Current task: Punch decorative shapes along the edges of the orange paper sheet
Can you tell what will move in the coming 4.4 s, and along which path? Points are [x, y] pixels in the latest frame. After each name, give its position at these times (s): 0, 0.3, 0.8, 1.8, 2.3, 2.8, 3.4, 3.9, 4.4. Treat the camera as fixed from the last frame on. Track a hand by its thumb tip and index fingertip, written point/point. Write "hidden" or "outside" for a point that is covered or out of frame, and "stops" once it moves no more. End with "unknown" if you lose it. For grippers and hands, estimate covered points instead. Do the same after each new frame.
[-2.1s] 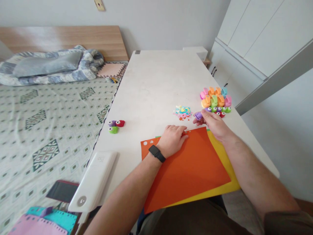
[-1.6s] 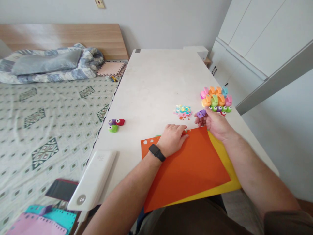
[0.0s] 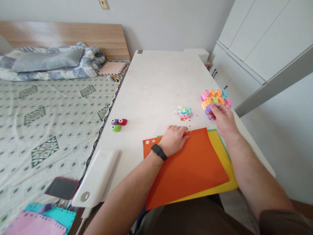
purple craft punch: [208, 110] [233, 109] [233, 116] [227, 117] stops
red craft punch: [123, 122] [123, 122] [123, 122] [123, 122] [123, 121] [153, 110] [198, 126] [198, 129] [198, 129]
right hand: [211, 106]/[210, 106] [235, 108]/[234, 106] [226, 118]/[229, 114] [149, 121]/[147, 114] [119, 124]/[122, 122] [150, 114]/[151, 107] [199, 131]/[194, 123] [199, 133]/[192, 126] [199, 133]/[192, 126]

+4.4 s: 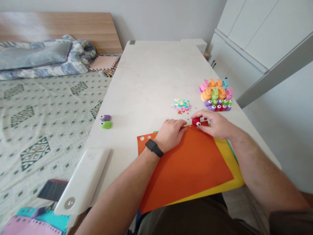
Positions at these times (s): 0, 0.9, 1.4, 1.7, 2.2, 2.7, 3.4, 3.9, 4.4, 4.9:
left hand: [185, 129]/[187, 125] [186, 128]/[187, 125] [186, 128]/[188, 125] [187, 128]/[188, 125] [186, 128]/[188, 126] [186, 129]/[188, 125] [187, 129]/[188, 125] [202, 136]/[194, 122] [201, 132]/[193, 125] [200, 132]/[193, 125]
right hand: [199, 127]/[191, 119] [198, 128]/[190, 121] [196, 128]/[190, 120] [196, 128]/[191, 122] [195, 130]/[191, 124] stops

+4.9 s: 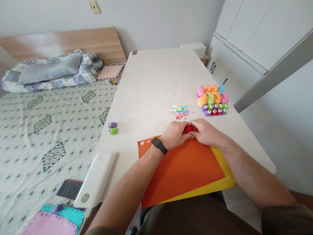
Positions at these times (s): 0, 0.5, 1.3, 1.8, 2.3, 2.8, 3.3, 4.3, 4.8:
red craft punch: [189, 129] [189, 128] [188, 127] [187, 127] [187, 127] [186, 126] [187, 125] [194, 119] [200, 126]
left hand: [195, 136]/[189, 130] [191, 137]/[188, 126] [183, 131]/[184, 128] [182, 132]/[184, 128] [182, 132]/[184, 128] [182, 132]/[183, 128] [182, 132]/[183, 128] [184, 131]/[186, 129] [184, 131]/[186, 130]
right hand: [189, 133]/[187, 130] [188, 132]/[185, 128] [187, 131]/[184, 127] [185, 131]/[184, 127] [185, 131]/[182, 124] [185, 131]/[183, 124] [186, 128]/[184, 123] [195, 119]/[193, 118] [193, 129]/[191, 129]

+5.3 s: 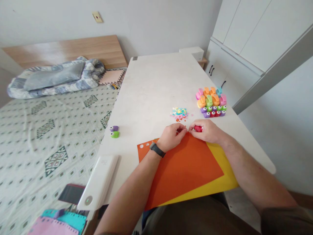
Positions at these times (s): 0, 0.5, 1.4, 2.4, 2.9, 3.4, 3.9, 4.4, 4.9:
red craft punch: [198, 129] [198, 129] [198, 129] [198, 127] [200, 121] [202, 114] [203, 115] [206, 114] [224, 106]
left hand: [186, 130]/[186, 132] [184, 129]/[185, 133] [188, 128]/[187, 132] [179, 119]/[179, 118] [179, 133]/[179, 135] stops
right hand: [192, 132]/[190, 132] [193, 132]/[191, 132] [191, 131]/[190, 132] [193, 130]/[191, 130] [195, 123]/[192, 124] [204, 112]/[201, 112] [204, 113]/[202, 112] [208, 111]/[206, 111] [225, 103]/[224, 104]

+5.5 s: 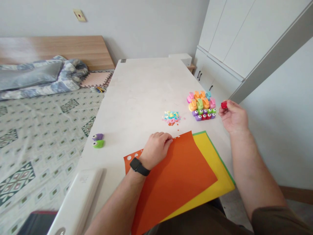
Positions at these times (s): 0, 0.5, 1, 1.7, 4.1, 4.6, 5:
red craft punch: [224, 105] [220, 107] [224, 106] [218, 117] stops
green craft punch: [99, 144] [99, 144] [99, 144] [99, 144] [118, 125] [189, 121] [189, 125]
right hand: [226, 102]/[226, 103] [221, 104]/[222, 105] [223, 105]/[226, 104] [217, 116]/[218, 113] [115, 130]/[121, 124] [187, 127]/[187, 118] [187, 133]/[186, 122]

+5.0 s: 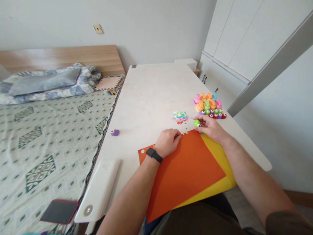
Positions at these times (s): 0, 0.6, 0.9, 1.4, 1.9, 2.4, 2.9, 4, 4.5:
green craft punch: [197, 123] [193, 129] [193, 128] [193, 128] [192, 128] [192, 130] stops
right hand: [195, 129]/[194, 120] [192, 134]/[188, 125] [193, 134]/[188, 125] [193, 133]/[188, 124] [192, 132]/[187, 124] [192, 136]/[186, 127] [192, 137]/[186, 128] [193, 136]/[188, 129] [192, 137]/[189, 131]

